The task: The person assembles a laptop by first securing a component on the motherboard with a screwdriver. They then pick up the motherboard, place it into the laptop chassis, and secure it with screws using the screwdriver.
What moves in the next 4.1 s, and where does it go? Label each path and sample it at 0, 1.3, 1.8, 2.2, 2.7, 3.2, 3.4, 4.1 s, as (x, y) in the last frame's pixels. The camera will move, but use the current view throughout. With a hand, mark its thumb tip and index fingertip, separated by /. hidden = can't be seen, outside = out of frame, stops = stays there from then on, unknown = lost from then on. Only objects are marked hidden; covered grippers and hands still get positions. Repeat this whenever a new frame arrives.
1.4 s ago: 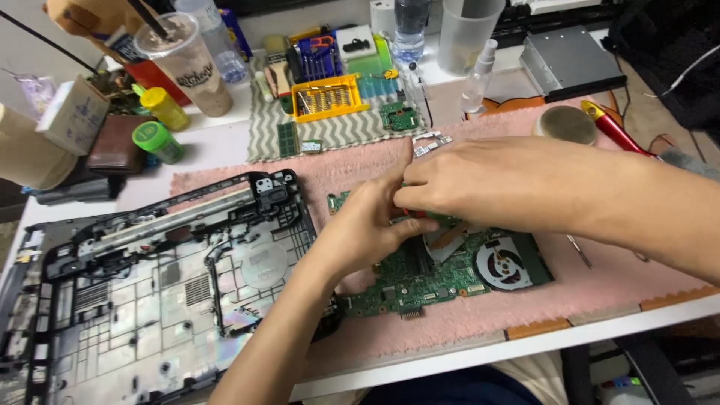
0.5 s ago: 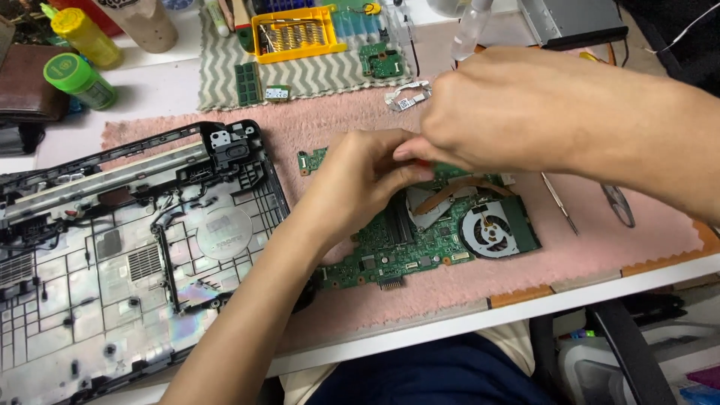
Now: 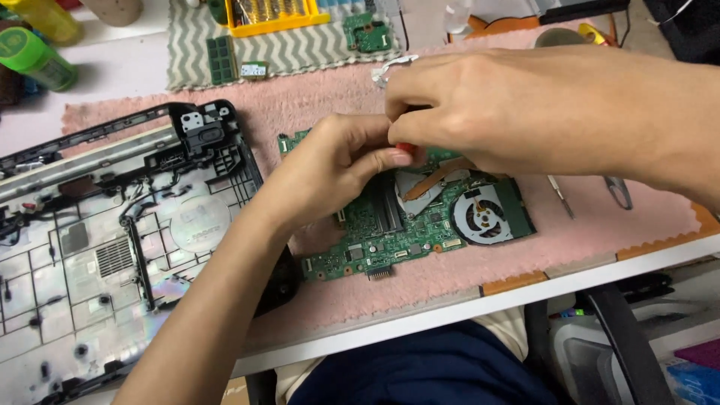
red-handled screwdriver: (405, 147) (406, 136) (414, 194) (409, 204) (405, 213) (415, 209) (413, 208) (405, 207)
left hand: (412, 158)/(420, 159) (383, 215)/(354, 156) (391, 232)/(365, 162) (392, 237)/(365, 166) (394, 238)/(361, 177) (394, 234)/(361, 178) (394, 234)/(361, 176) (394, 238)/(362, 170)
right hand: (468, 114)/(445, 143) (384, 156)/(449, 122) (410, 201)/(398, 193) (413, 207)/(394, 197) (413, 218)/(402, 208) (421, 209)/(394, 213) (416, 199)/(409, 175) (397, 216)/(414, 184)

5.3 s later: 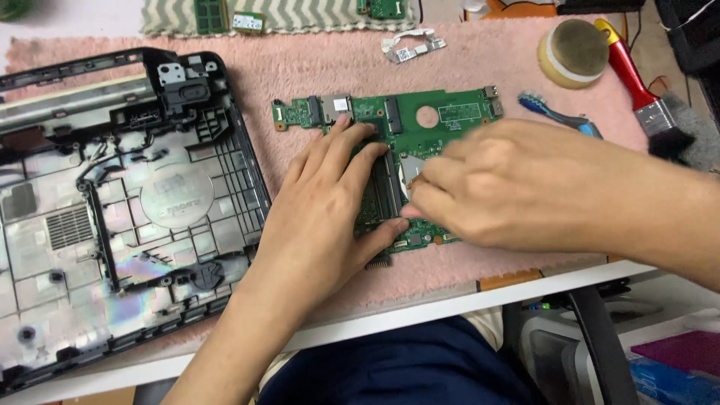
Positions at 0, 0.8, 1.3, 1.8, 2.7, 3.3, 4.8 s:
red-handled screwdriver: hidden hidden hidden hidden (417, 196) hidden (416, 139)
right hand: (424, 195)/(461, 200) (461, 194)/(444, 201) (422, 202)/(450, 188) (470, 205)/(435, 210) (459, 199)/(374, 156) (467, 202)/(433, 211) (412, 148)/(408, 142)

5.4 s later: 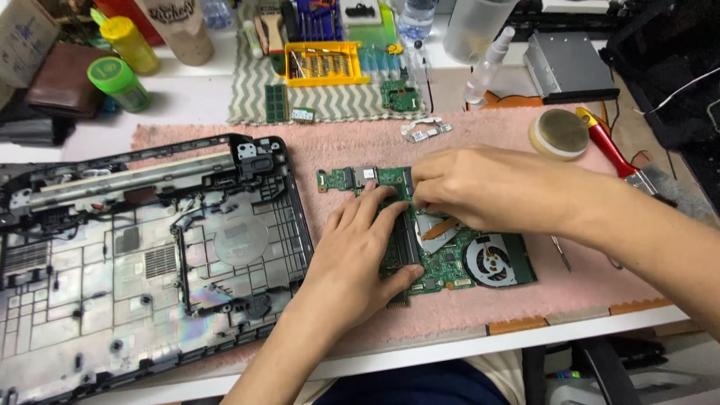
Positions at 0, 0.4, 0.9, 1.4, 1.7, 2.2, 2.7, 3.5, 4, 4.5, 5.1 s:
red-handled screwdriver: (493, 203) (535, 204) (587, 206) (587, 230) (582, 234) (593, 246) stops
left hand: (419, 271)/(405, 204) (420, 271)/(401, 201) (423, 277)/(420, 213) (424, 257)/(417, 209) (425, 254)/(417, 209) (360, 239)/(357, 238) (318, 240)/(311, 235) (330, 248)/(310, 249) (333, 246)/(324, 236) (336, 246)/(315, 240) (378, 306)/(355, 274)
right hand: (429, 213)/(439, 213) (410, 195)/(442, 207) (573, 207)/(571, 185) (578, 231)/(577, 209) (575, 235)/(578, 207) (556, 238)/(551, 223) (503, 196)/(499, 186) (522, 186)/(518, 179) (567, 172)/(564, 161) (487, 198)/(493, 162) (503, 201)/(511, 165)

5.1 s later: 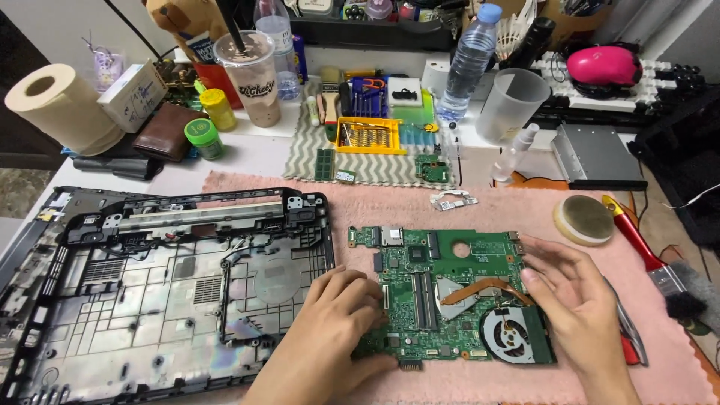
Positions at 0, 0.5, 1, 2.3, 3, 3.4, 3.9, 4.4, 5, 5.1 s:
green motherboard with fan: (444, 292) (468, 312) (492, 330) (286, 235) (229, 279) (265, 290) (408, 322) (443, 339) (427, 334) (427, 336)
green RAM stick: (324, 164) (324, 164) (324, 164) hidden (318, 162) (391, 149) (513, 297) (579, 331) (531, 314) (528, 315)
left hand: (397, 364)/(379, 329) (395, 376)/(383, 322) (400, 361)/(386, 330) (140, 245)/(212, 216) (41, 247)/(112, 249) (91, 237)/(151, 252) (336, 239)/(357, 258) (366, 263)/(387, 276) stops
right hand: (525, 279)/(535, 246) (582, 257)/(537, 246) (554, 287)/(536, 266) (468, 231)/(452, 219) (331, 171)/(322, 166) (403, 151)/(402, 133) (538, 319)/(534, 300) (572, 336)/(562, 330) (539, 358)/(537, 316) (542, 358)/(539, 317)

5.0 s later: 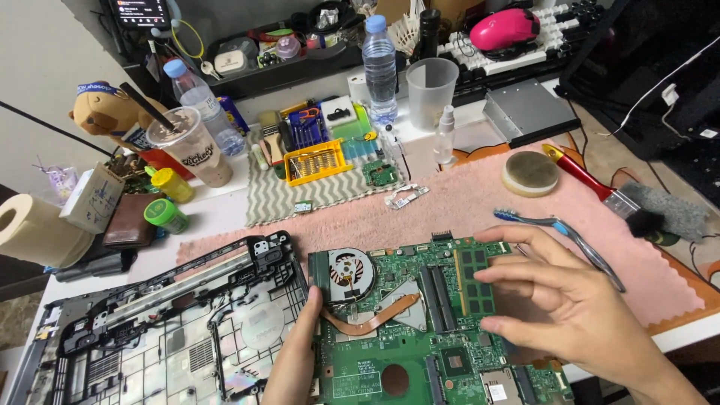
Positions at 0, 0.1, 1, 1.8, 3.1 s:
green RAM stick: (475, 281) (474, 283) (453, 302) stops
left hand: (315, 283)/(350, 285) (316, 284)/(351, 287) (318, 285)/(359, 289) (324, 277)/(370, 283) (329, 289)/(378, 295)
right hand: (495, 319)/(480, 282) (497, 318)/(482, 282) (497, 300)/(482, 276) (509, 283)/(494, 269) (532, 261)/(513, 266)

